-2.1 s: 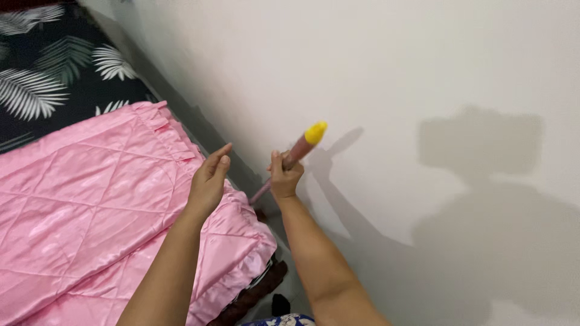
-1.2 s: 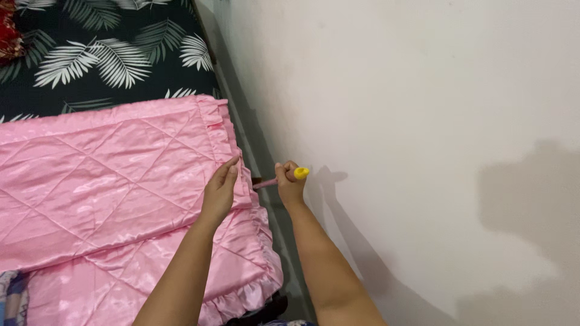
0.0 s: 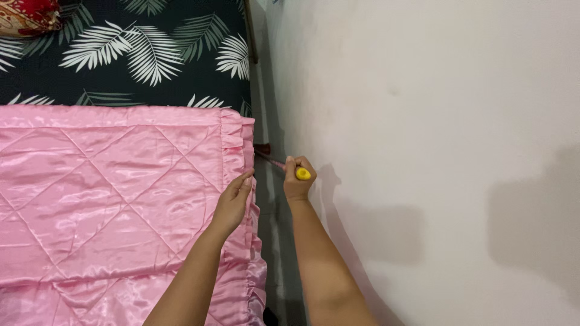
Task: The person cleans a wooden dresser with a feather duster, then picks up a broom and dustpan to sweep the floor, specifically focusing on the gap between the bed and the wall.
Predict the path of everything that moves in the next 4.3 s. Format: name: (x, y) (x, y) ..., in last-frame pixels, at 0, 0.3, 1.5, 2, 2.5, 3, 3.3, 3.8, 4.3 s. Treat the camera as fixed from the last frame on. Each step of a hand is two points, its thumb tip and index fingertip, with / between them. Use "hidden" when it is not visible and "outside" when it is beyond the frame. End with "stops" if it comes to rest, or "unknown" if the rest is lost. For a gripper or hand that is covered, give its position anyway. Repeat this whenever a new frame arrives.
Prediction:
broom with pink handle and yellow tip: (280, 165) (294, 167) (285, 106) (280, 121) (280, 156) (306, 202) (306, 178) (296, 184) (291, 149)
left hand: (248, 179)/(253, 171) (254, 177)/(258, 168) (243, 136)/(247, 131) (243, 148)/(248, 144) (239, 174)/(244, 168) (240, 197)/(247, 189) (231, 199)/(237, 189) (234, 192)/(241, 185) (239, 177)/(245, 170)
right hand: (291, 157)/(291, 167) (307, 139)/(308, 153) (305, 100)/(304, 106) (288, 119)/(289, 126) (289, 157)/(292, 166) (324, 182)/(325, 192) (332, 165)/(333, 174) (312, 166)/(314, 178) (308, 148)/(306, 155)

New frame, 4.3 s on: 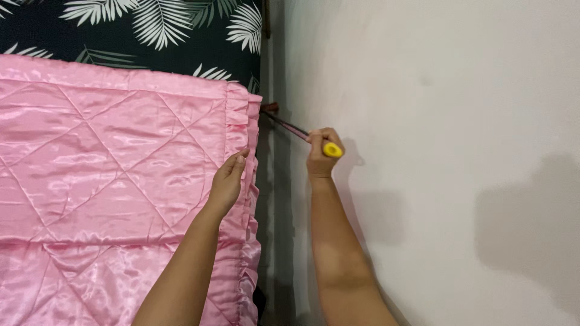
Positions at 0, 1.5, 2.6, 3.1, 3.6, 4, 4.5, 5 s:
broom with pink handle and yellow tip: (300, 133) (285, 130) (274, 84) (274, 99) (274, 73) (276, 65) (276, 68) (282, 86)
left hand: (242, 158)/(249, 151) (229, 160)/(235, 151) (246, 96)/(249, 95) (260, 100)/(263, 99) (253, 98)/(255, 97) (252, 99)/(256, 99) (246, 100)/(251, 101) (235, 116)/(241, 116)
right hand: (318, 134)/(315, 142) (298, 118)/(298, 128) (277, 98)/(279, 99) (274, 114)/(275, 102) (279, 90)/(278, 87) (278, 79)/(285, 74) (280, 79)/(281, 83) (292, 95)/(292, 102)

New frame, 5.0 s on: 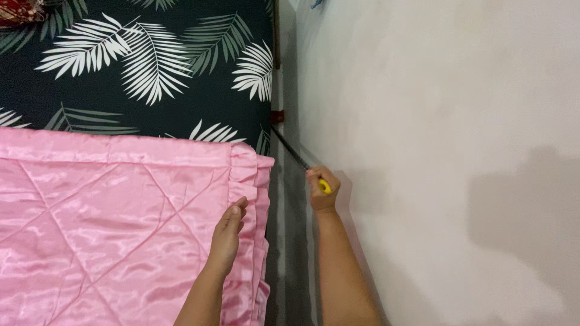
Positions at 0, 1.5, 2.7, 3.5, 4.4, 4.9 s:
broom with pink handle and yellow tip: (298, 158) outside outside outside outside outside
left hand: (236, 207)/(245, 199) outside outside outside outside outside
right hand: (311, 171)/(311, 178) outside outside outside outside outside

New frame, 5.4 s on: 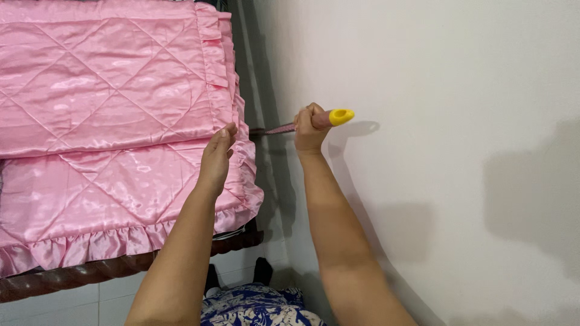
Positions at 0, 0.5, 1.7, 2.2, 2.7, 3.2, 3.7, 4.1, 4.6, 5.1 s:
broom with pink handle and yellow tip: (289, 128) (308, 128) (304, 131) (294, 121) (303, 113) (275, 112) (274, 153) (278, 122) (300, 144) (276, 136)
left hand: (224, 131)/(233, 124) (217, 130)/(226, 123) (223, 124)/(232, 118) (227, 122)/(235, 116) (244, 119)/(248, 107) (266, 139)/(264, 103) (264, 163)/(262, 151) (283, 144)/(274, 133) (295, 165)/(283, 154) (280, 158)/(271, 142)
right hand: (304, 107)/(305, 120) (330, 96)/(329, 107) (306, 104)/(316, 112) (304, 95)/(310, 107) (324, 77)/(328, 94) (252, 128)/(257, 127) (247, 157)/(255, 147) (252, 150)/(254, 148) (268, 157)/(263, 149) (248, 151)/(262, 133)

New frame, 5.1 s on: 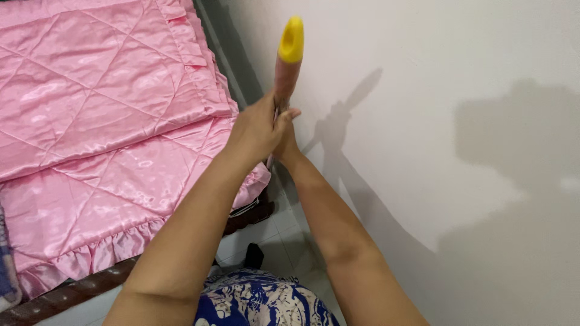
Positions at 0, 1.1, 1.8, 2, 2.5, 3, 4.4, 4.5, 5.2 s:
broom with pink handle and yellow tip: (283, 95) (280, 93) (288, 109) (269, 113) (263, 152) (301, 223) (260, 325) outside outside
left hand: (296, 111)/(283, 99) (297, 111)/(283, 93) (287, 124)/(287, 109) (279, 130)/(270, 118) (262, 175)/(258, 157) (284, 259)/(278, 238) outside outside outside
right hand: (255, 118)/(264, 98) (258, 122)/(263, 110) (258, 120)/(255, 110) (250, 137)/(253, 117) (257, 159)/(266, 150) (286, 201)/(294, 193) (262, 284)/(263, 279) (264, 291)/(261, 282) (266, 320)/(271, 317)

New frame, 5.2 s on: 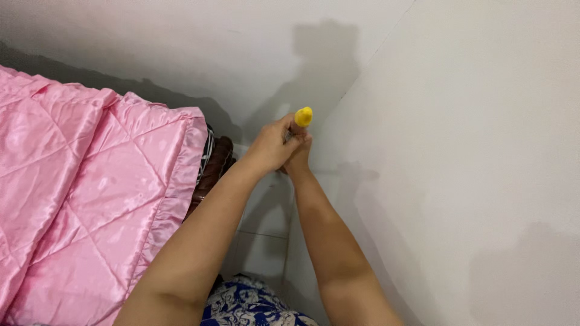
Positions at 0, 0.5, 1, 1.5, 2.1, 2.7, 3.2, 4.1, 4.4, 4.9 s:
broom with pink handle and yellow tip: (295, 129) (302, 144) (282, 209) (279, 235) (303, 209) (315, 208) (290, 217) (290, 231) (312, 239) (294, 250)
left hand: (306, 137)/(299, 129) (308, 154)/(303, 145) (298, 236)/(288, 218) (308, 265)/(284, 271) (337, 224)/(316, 225) (352, 235)/(318, 240) (317, 237)/(301, 234) (322, 262)/(302, 251) (349, 291)/(324, 269) (310, 279)/(299, 269)
right hand: (279, 129)/(281, 128) (284, 141)/(285, 146) (275, 188)/(270, 191) (273, 207)/(272, 205) (311, 192)/(297, 193) (281, 197)/(281, 187) (268, 207)/(262, 202) (249, 234)/(255, 224) (267, 225)/(269, 210) (276, 234)/(270, 224)

